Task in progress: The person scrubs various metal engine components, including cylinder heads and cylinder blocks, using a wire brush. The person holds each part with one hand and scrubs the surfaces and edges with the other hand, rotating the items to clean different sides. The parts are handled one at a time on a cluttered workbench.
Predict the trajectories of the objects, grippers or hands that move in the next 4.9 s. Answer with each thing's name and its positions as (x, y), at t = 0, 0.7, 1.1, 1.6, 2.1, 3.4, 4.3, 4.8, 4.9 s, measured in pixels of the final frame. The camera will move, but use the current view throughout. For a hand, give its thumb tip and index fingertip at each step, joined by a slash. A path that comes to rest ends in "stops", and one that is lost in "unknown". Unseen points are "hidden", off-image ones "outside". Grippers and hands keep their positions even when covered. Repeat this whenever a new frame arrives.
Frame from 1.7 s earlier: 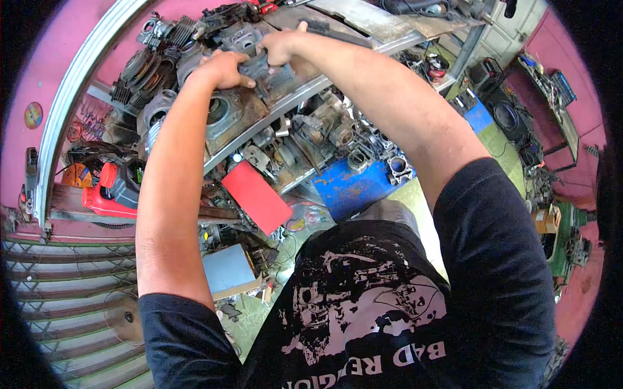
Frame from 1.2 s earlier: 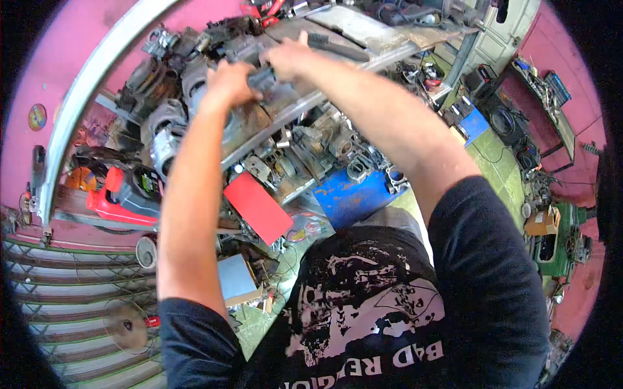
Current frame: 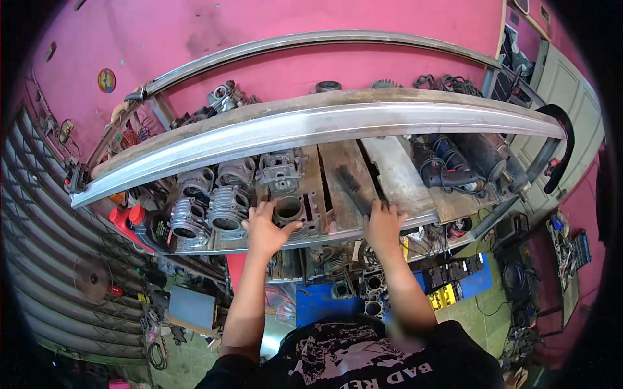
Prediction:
finned metal cylinder block: (295, 214) (299, 216) (298, 216) (295, 216) (303, 215) (293, 219) (308, 208) (304, 211) (310, 209)
long-handled wire brush: (355, 194) (362, 220) (307, 193) (314, 211) (303, 191) (313, 231) (316, 199) (320, 226) (324, 198)
left hand: (300, 225)/(279, 201) (301, 221)/(284, 202) (305, 221)/(287, 198) (303, 221)/(284, 200) (308, 219)/(291, 199) (292, 231)/(279, 207) (314, 229)/(300, 204) (294, 230)/(283, 198) (304, 229)/(288, 200)
right hand: (372, 217)/(376, 201) (368, 251)/(379, 229) (325, 226)/(326, 205) (325, 224)/(321, 201) (327, 218)/(326, 196) (316, 238)/(321, 212) (330, 225)/(334, 201) (325, 246)/(328, 218) (328, 229)/(338, 206)

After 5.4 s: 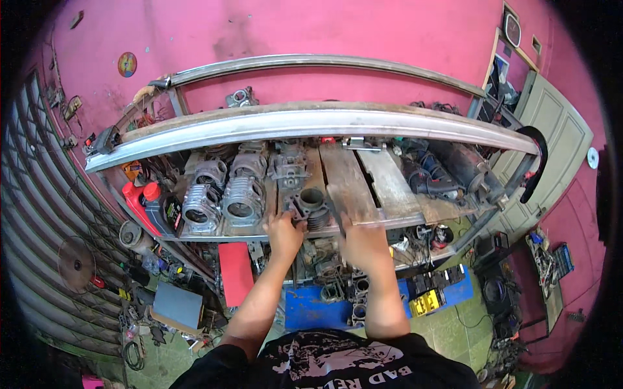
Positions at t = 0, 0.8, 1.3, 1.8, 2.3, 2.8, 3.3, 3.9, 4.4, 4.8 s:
long-handled wire brush: (335, 213) (329, 201) (332, 202) (336, 199) (348, 209) (365, 253) (343, 230) (311, 212) (321, 210) (350, 214)
left hand: (304, 224)/(294, 215) (305, 218)/(293, 212) (305, 217)/(293, 214) (305, 215)/(294, 214) (309, 213)/(296, 213) (314, 236)/(310, 203) (295, 234)/(287, 204) (301, 226)/(287, 198) stops
right hand: (340, 223)/(346, 202) (330, 219)/(339, 198) (333, 229)/(343, 205) (333, 226)/(345, 203) (348, 227)/(355, 211) (370, 281)/(374, 261) (346, 261)/(357, 238) (323, 245)/(329, 223) (329, 243)/(333, 223) (346, 243)/(353, 222)

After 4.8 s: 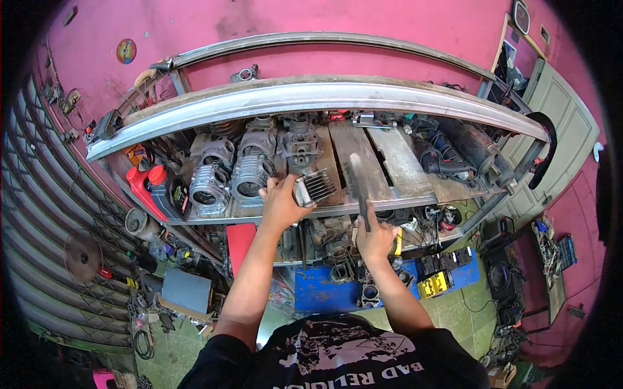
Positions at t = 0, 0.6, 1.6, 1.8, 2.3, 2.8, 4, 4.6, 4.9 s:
finned metal cylinder block: (313, 188) (310, 187) (308, 180) (304, 182) (300, 188) (299, 186) (310, 177) (313, 181) (314, 180)
long-handled wire brush: (360, 192) (322, 190) (340, 183) (318, 188) (330, 189) (354, 203) (343, 184) (336, 188) (335, 186)
left hand: (313, 207)/(298, 178) (310, 206)/(296, 177) (308, 201)/(290, 171) (307, 202)/(289, 173) (300, 209)/(287, 179) (297, 208)/(284, 177) (311, 195)/(296, 165) (317, 196)/(303, 166) (319, 194)/(304, 165)
right hand: (356, 222)/(363, 200) (334, 230)/(336, 208) (340, 214)/(346, 191) (332, 221)/(332, 199) (343, 219)/(342, 195) (365, 230)/(364, 208) (356, 218)/(358, 195) (347, 221)/(350, 198) (342, 220)/(345, 198)

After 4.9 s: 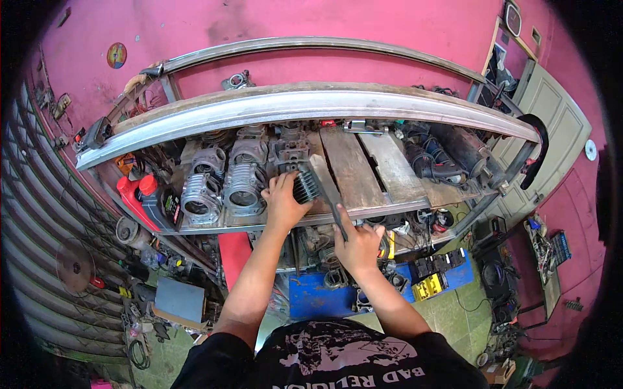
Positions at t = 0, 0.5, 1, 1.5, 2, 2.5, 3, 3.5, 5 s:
finned metal cylinder block: (307, 187) (308, 180) (309, 182) (311, 182) (310, 185) (313, 181) (314, 185) (310, 187) (323, 188)
long-handled wire brush: (329, 193) (321, 165) (344, 209) (316, 207) (342, 208) (379, 239) (372, 217) (342, 179) (340, 199)
left hand: (312, 201)/(296, 172) (311, 200)/(295, 171) (306, 200)/(293, 169) (301, 204)/(289, 171) (306, 204)/(292, 172) (313, 198)/(315, 162) (310, 205)/(297, 171) (307, 209)/(288, 181) (318, 213)/(305, 176)
right hand: (337, 227)/(339, 205) (330, 199)/(333, 175) (345, 241)/(354, 218) (324, 245)/(327, 222) (341, 242)/(349, 222) (378, 268)/(386, 251) (375, 250)/(381, 230) (350, 214)/(351, 189) (344, 237)/(350, 214)

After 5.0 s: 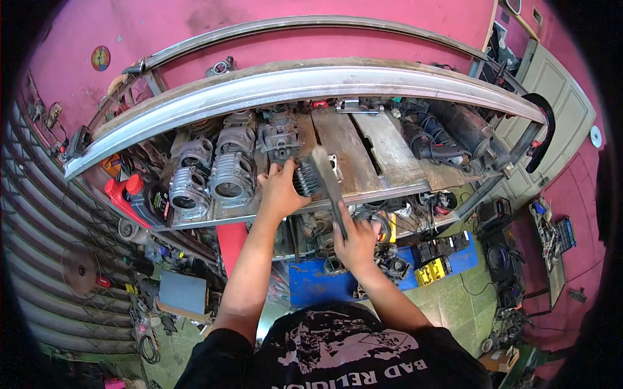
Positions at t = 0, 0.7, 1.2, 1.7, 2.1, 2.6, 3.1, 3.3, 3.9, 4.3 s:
finned metal cylinder block: (313, 175) (309, 173) (309, 168) (307, 166) (323, 173) (320, 172) (299, 162) (292, 167) (296, 180) (293, 170)
long-handled wire brush: (331, 186) (332, 156) (341, 153) (356, 176) (347, 185) (342, 183) (336, 174) (325, 162) (308, 171) (316, 195)
left hand: (309, 201)/(293, 163) (303, 196)/(286, 163) (302, 191)/(284, 161) (299, 190)/(281, 158) (329, 191)/(321, 151) (309, 179)/(303, 152) (302, 181)/(289, 146) (292, 188)/(273, 155) (296, 201)/(280, 166) (291, 192)/(273, 157)
right hand: (337, 226)/(342, 201) (338, 195)/(345, 168) (345, 190)/(353, 164) (355, 200)/(360, 182) (350, 207)/(354, 189) (347, 212)/(350, 192) (336, 209)/(344, 186) (327, 196)/(333, 170) (314, 218)/(317, 188) (322, 240)/(326, 210)

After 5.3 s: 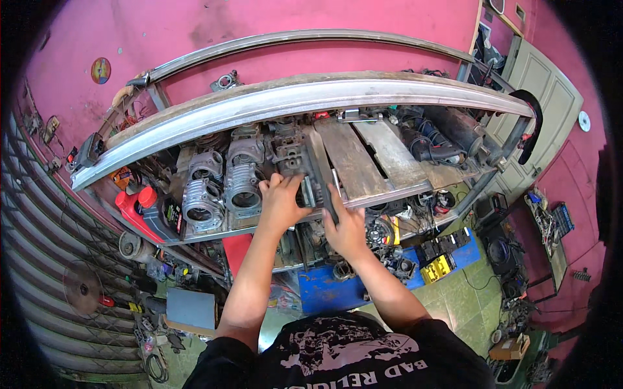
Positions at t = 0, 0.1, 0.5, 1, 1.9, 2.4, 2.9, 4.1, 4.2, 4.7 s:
finned metal cylinder block: (313, 191) (312, 188) (308, 182) (308, 177) (307, 176) (305, 190) (311, 184) (319, 182) stops
long-handled wire brush: (323, 175) (315, 175) (333, 196) (337, 199) (348, 205) (324, 191) (324, 206) (337, 192) (327, 190) (334, 193)
left hand: (309, 207)/(299, 175) (308, 206)/(297, 175) (306, 202)/(293, 170) (306, 197)/(289, 166) (307, 179)/(282, 165) (292, 175)/(282, 187) (299, 172)/(286, 185) (310, 171)/(293, 178) (311, 170)/(294, 177) (313, 170)/(298, 175)
right hand: (324, 215)/(331, 186) (323, 211)/(328, 181) (337, 237)/(341, 208) (344, 238)/(347, 208) (352, 242)/(358, 214) (332, 229)/(338, 203) (335, 237)/(339, 215) (354, 207)/(343, 200) (339, 206)/(333, 202) (338, 193)/(336, 200)

